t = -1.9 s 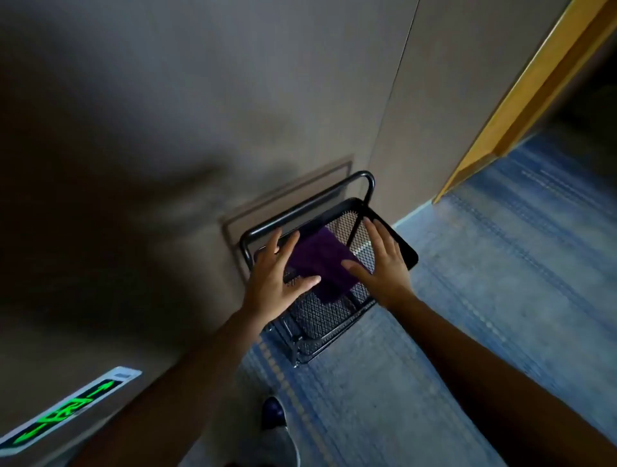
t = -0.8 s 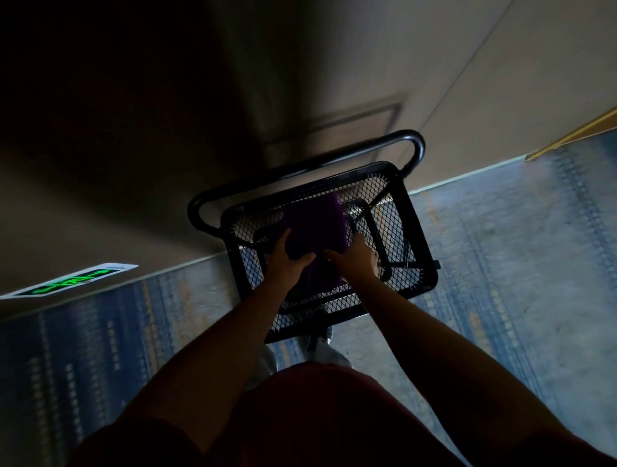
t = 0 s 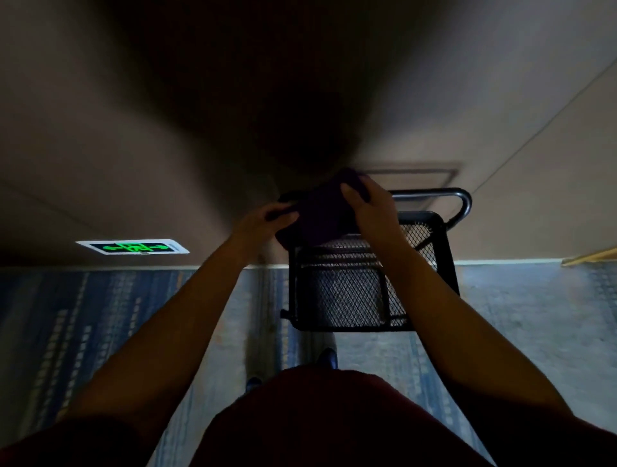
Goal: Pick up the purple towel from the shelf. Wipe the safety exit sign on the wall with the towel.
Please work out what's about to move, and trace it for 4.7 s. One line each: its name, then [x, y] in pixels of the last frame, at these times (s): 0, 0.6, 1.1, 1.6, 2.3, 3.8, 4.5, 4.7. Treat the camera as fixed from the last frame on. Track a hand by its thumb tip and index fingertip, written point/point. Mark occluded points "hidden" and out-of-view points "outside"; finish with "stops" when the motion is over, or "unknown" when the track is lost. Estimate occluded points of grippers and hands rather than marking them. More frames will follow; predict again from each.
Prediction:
purple towel: [323, 210] [130, 298] outside [8, 306] [92, 296] [147, 254] [106, 250] [145, 250]
left hand: [295, 218]/[296, 209] [115, 308]/[117, 280] outside outside [11, 268]/[14, 259] [59, 232]/[47, 218] [64, 229]/[48, 218] [66, 230]/[49, 217]
right hand: [345, 187]/[344, 180] [101, 270]/[82, 255] outside/[12, 302] outside [76, 290]/[104, 292] [141, 252]/[158, 247] [97, 257]/[103, 245] [135, 246]/[154, 244]

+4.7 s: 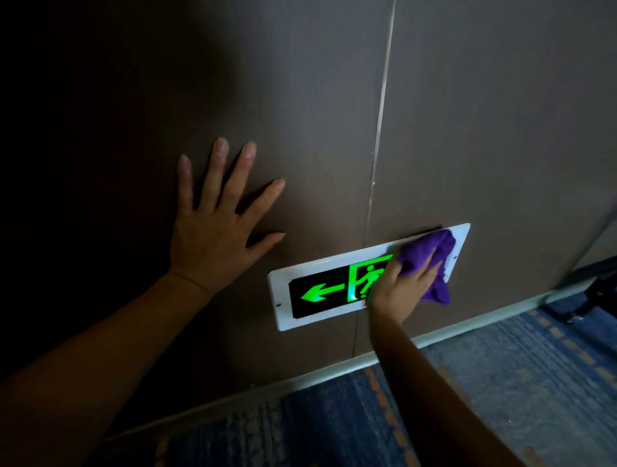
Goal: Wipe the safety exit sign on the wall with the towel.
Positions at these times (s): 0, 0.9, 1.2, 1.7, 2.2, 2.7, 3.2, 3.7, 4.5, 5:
purple towel: [429, 260] [306, 276] [290, 327] [297, 324] [292, 278] [306, 341] [258, 341] [347, 323] [401, 306] [438, 290]
left hand: [282, 225]/[278, 169] [281, 222]/[270, 170] [281, 222]/[272, 169] [256, 200]/[265, 168] [234, 209]/[239, 178] [238, 212]/[239, 178] [239, 217]/[240, 182] [252, 244]/[243, 198] [308, 243]/[312, 200] [391, 219]/[413, 182]
right hand: [396, 262]/[428, 252] [259, 305]/[274, 265] [262, 361]/[268, 321] [268, 355]/[268, 325] [260, 293]/[276, 251] [292, 346]/[321, 316] [237, 330]/[283, 326] [342, 304]/[370, 304] [392, 287]/[424, 286] [435, 272]/[458, 270]

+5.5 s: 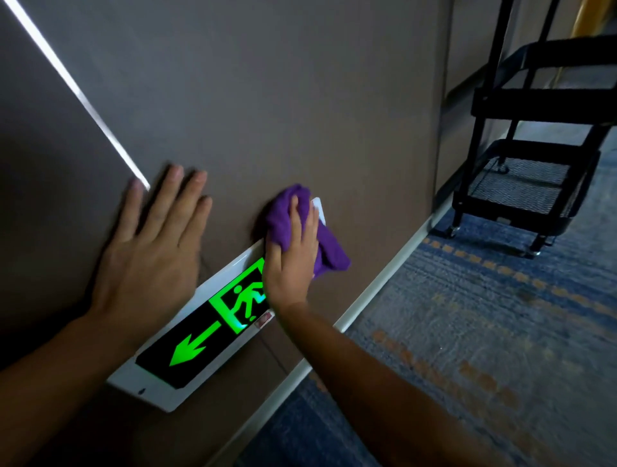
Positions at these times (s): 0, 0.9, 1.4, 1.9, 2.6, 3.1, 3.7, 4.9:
purple towel: [303, 231] [316, 234] [193, 365] [316, 244] [165, 367] [328, 241] [228, 352] [324, 238]
left hand: [190, 232]/[199, 186] [146, 247]/[148, 197] [145, 250]/[153, 198] [76, 275]/[93, 230] [83, 281]/[92, 231] [108, 281]/[97, 228] [83, 288]/[110, 244] [95, 308]/[121, 264]
right hand: [276, 237]/[296, 199] [296, 231]/[317, 204] [150, 398]/[182, 333] [305, 234]/[330, 224] [118, 394]/[136, 334] [313, 236]/[332, 220] [198, 339]/[249, 325] [311, 238]/[324, 230]

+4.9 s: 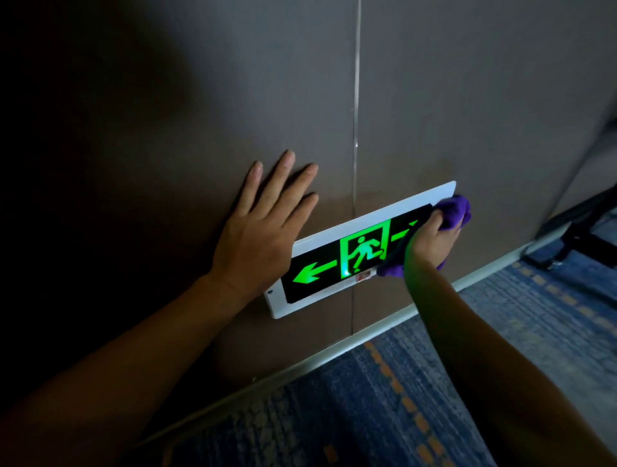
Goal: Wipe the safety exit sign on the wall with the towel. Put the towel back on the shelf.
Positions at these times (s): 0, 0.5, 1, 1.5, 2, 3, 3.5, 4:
purple towel: [444, 222] [379, 275] [255, 315] [366, 208] hidden hidden hidden hidden
left hand: [288, 209]/[304, 184] [287, 214]/[303, 188] [247, 247]/[288, 205] [321, 16]/[319, 91] unknown
right hand: [436, 218]/[443, 216] [367, 267]/[398, 262] [257, 301]/[285, 298] [392, 157]/[359, 152] unknown

